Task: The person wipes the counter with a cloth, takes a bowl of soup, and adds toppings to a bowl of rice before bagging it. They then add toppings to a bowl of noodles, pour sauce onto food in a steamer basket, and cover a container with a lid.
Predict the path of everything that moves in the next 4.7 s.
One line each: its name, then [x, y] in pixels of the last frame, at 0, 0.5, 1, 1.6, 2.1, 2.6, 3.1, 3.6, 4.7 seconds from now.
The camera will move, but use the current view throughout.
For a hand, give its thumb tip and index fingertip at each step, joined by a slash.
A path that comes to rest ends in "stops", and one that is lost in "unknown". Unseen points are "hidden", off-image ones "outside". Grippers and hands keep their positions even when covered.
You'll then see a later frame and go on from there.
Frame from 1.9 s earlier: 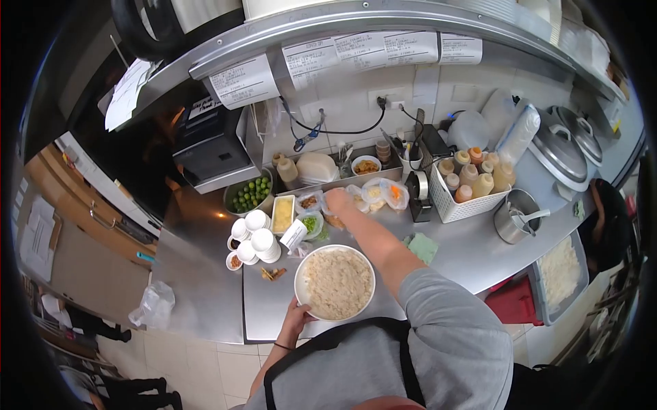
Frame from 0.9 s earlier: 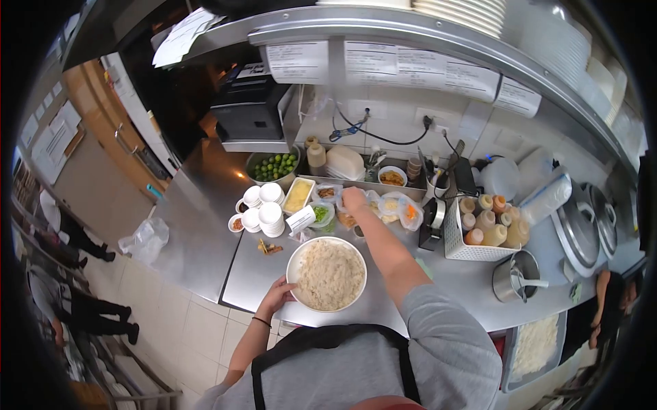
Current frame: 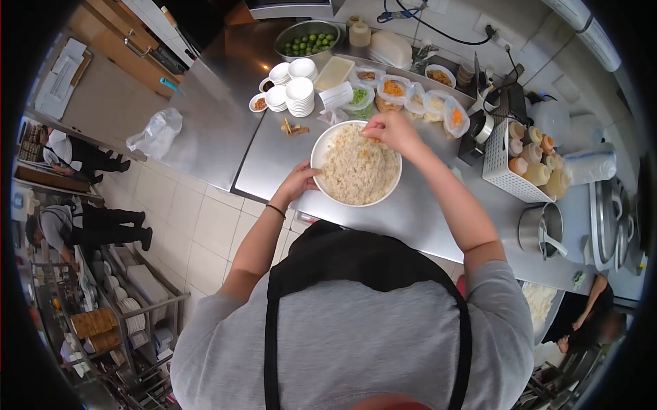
white bowl of fried rice: [356, 164] [356, 164] [356, 164] [356, 164] [338, 169] [339, 169] [312, 188] [277, 187] [335, 172]
green cleaning cloth: [457, 173] [457, 173] [445, 185] [418, 144] [412, 148] [461, 270] [471, 195] [367, 137] [439, 243]
pinch of orange fried garnish: [370, 131] [363, 156] [363, 156] [361, 159] [343, 162] [342, 161] [313, 180] [274, 180] [342, 164]
left hand: [320, 167]/[322, 158] [318, 168]/[322, 159] [319, 169]/[323, 162] [319, 171]/[324, 161] [303, 178]/[308, 169] [303, 178]/[308, 170] [281, 208]/[285, 199] [249, 210]/[252, 195] [279, 149]/[279, 146]
right hand: [367, 130]/[370, 127] [363, 131]/[359, 125] [449, 193]/[446, 185] [419, 155]/[416, 142] [406, 158]/[400, 147] [470, 275]/[470, 264] [459, 194]/[462, 191] [377, 139]/[375, 134] [439, 232]/[445, 234]

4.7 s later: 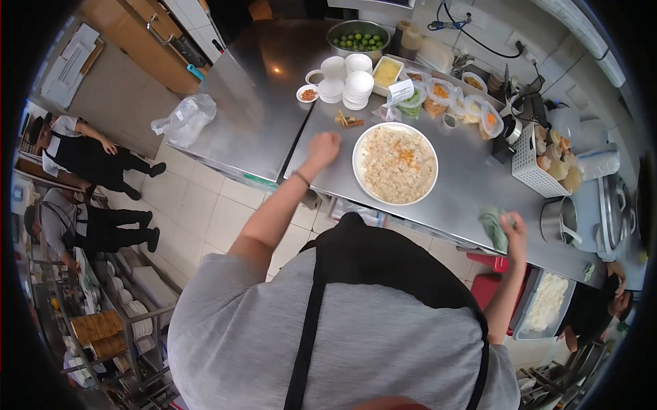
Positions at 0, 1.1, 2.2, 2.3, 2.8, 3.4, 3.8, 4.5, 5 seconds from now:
white bowl of fried rice: [395, 164] [395, 164] [395, 164] [395, 164] [395, 164] [387, 167] [290, 168] [253, 107] [261, 92]
green cleaning cloth: [494, 227] [487, 195] [487, 195] [487, 195] [487, 195] [481, 190] [481, 208] [448, 230] [518, 273]
single wooden clothespin: [341, 118] [408, 160] [444, 157] [449, 146] [415, 128] [405, 132] [289, 124] [238, 85] [249, 73]
pinch of orange fried garnish: [406, 156] [406, 156] [406, 156] [406, 156] [406, 156] [395, 159] [291, 154] hidden hidden
left hand: [339, 138]/[337, 136] [421, 175]/[420, 150] [340, 174]/[341, 171] [342, 173]/[342, 170] [344, 177]/[345, 174] [354, 183]/[356, 171] [265, 196]/[267, 184] [247, 123]/[247, 119] [259, 107]/[260, 103]
right hand: [497, 214]/[500, 217] [422, 170]/[417, 162] [451, 157]/[451, 154] [452, 145]/[454, 141] [420, 121]/[420, 117] [483, 178]/[482, 175] [490, 181]/[506, 180] [445, 234]/[450, 207] [525, 274]/[531, 269]

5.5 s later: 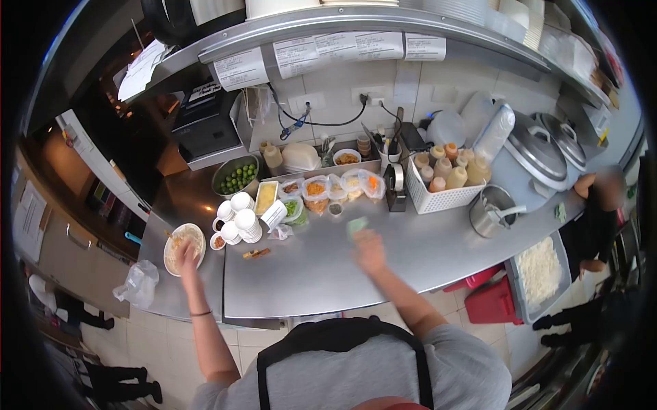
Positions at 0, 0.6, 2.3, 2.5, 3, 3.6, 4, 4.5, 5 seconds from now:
green cleaning cloth: [358, 229] [363, 219] [367, 205] [366, 206] [368, 205] [370, 203] [346, 230] [280, 345] [268, 252]
bunch of wooden clothespins: [257, 253] [257, 253] [257, 253] [257, 253] [257, 253] [257, 253] [261, 253] [228, 278] [219, 336]
white paper order ticket: [425, 47] [425, 47] [132, 85] hidden hidden hidden hidden hidden hidden
left hand: [189, 244]/[188, 237] [433, 91]/[429, 70] [132, 73]/[127, 63] [138, 79]/[130, 72] [267, 226]/[264, 224] [254, 226]/[255, 226] [255, 255]/[254, 253] [230, 285]/[226, 283] [221, 339]/[219, 340]
right hand: [353, 251]/[356, 231] [366, 236]/[362, 221] [373, 217]/[370, 205] [373, 217]/[369, 205] unknown

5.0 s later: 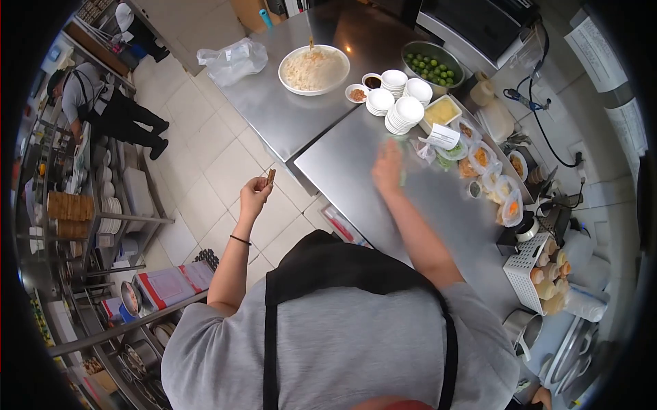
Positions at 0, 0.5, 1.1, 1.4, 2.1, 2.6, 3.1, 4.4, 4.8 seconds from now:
green cleaning cloth: [395, 156] [343, 141] [346, 197] [377, 174] [412, 178] [484, 227] [487, 251] [474, 259] [417, 242]
bunch of wooden clothespins: [271, 177] [244, 173] [284, 170] [316, 157] [377, 143] [375, 139] [370, 138] stops
left hand: [269, 181]/[266, 180] [254, 177]/[249, 172] [288, 174]/[283, 170] [317, 163]/[313, 157] [373, 142]/[371, 139] [379, 164]/[380, 150] [376, 169]/[375, 156] [372, 173]/[371, 162] [415, 222]/[418, 213]
right hand: [375, 156]/[378, 141] [342, 146]/[335, 134] [337, 215]/[327, 199] [365, 184]/[365, 166] [401, 179]/[408, 163] [474, 220]/[486, 211] [480, 247]/[491, 239] [473, 250]/[475, 244] [422, 240]/[425, 228]

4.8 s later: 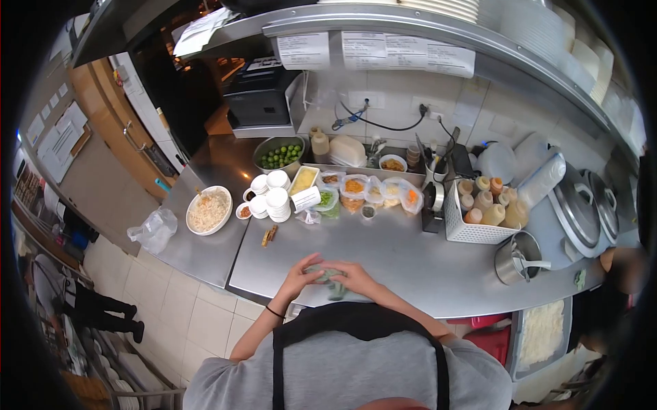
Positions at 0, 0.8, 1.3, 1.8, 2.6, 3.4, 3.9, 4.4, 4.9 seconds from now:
green cleaning cloth: [332, 279] [320, 264] [312, 262] [302, 280] [332, 282] [310, 278] [327, 295] [362, 242] [372, 245]
left hand: [319, 267]/[319, 260] [299, 252]/[295, 243] [271, 257]/[273, 232] [269, 277]/[262, 254] [305, 274]/[303, 271] [260, 292]/[261, 287] [310, 330]/[321, 330] [316, 356]/[321, 355] [318, 344]/[316, 342]
right hand: [334, 275]/[328, 265] [353, 261]/[358, 251] [366, 248]/[361, 231] [347, 262]/[344, 247] [355, 263]/[362, 262] [308, 296]/[292, 287] [333, 307]/[320, 306] [350, 252]/[344, 245] [375, 258]/[365, 249]

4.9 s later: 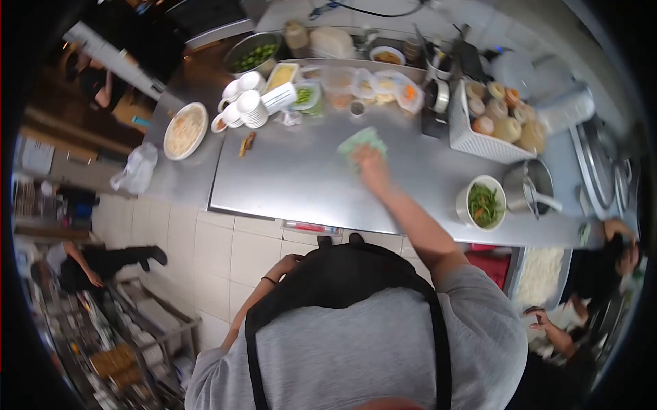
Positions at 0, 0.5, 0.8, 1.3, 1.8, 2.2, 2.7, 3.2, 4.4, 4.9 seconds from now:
green cleaning cloth: [362, 148] [430, 211] [478, 270] [461, 176] [416, 176] [385, 147] [427, 172] [295, 211] [434, 149] [434, 149]
white tub of green beans: [483, 203] [483, 203] [483, 203] [437, 205] [365, 179] [352, 175] [286, 190] [212, 191] [311, 163] [311, 163]
left hand: [306, 262]/[305, 258] [359, 230]/[359, 229] [458, 193]/[451, 190] [433, 173]/[433, 176] [338, 169]/[337, 169] [338, 149]/[338, 147] [260, 196]/[257, 194] [197, 211]/[196, 211] unknown
right hand: [365, 162]/[354, 152] [424, 220]/[429, 203] [491, 270]/[494, 260] [469, 172]/[468, 166] [405, 166]/[407, 158] [366, 146]/[370, 140] [413, 174]/[413, 159] [285, 232]/[269, 218] unknown

